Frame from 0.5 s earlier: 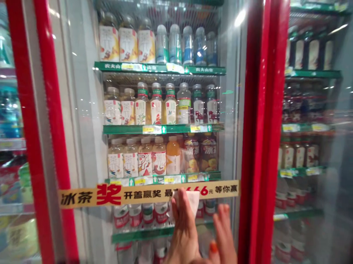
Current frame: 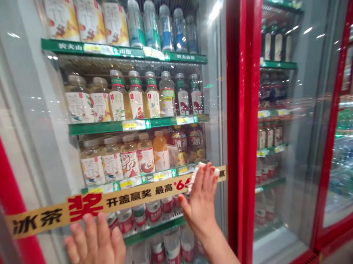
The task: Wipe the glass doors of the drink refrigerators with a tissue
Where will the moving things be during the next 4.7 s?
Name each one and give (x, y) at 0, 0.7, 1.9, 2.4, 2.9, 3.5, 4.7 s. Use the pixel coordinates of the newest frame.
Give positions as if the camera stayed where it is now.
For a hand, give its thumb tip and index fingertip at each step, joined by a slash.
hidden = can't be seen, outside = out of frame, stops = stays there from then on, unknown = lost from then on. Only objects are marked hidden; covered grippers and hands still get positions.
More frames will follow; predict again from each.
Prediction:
white tissue: (199, 176) (216, 194) (205, 185) (198, 197) (194, 216) (187, 182) (157, 195)
right hand: (178, 199)/(200, 174) (193, 211)/(211, 188) (187, 198)/(206, 181) (183, 209)/(202, 192) (179, 228)/(197, 210) (170, 197)/(189, 175) (127, 228)/(150, 186)

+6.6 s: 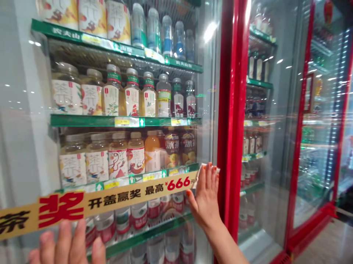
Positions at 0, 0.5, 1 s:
white tissue: (205, 175) (205, 182) (177, 188)
right hand: (187, 185)/(204, 166) (188, 191)/(205, 172) (156, 209)/(178, 179)

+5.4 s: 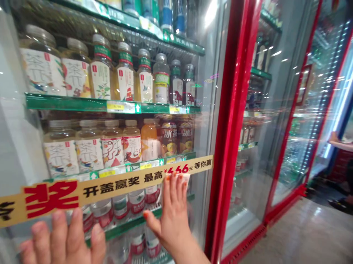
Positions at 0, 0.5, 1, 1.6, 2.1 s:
white tissue: (175, 183) (134, 191) (128, 198) (151, 190) (161, 174)
right hand: (157, 202)/(174, 176) (105, 222)/(122, 184) (100, 236)/(117, 194) (128, 214)/(144, 182) (142, 197)/(155, 168)

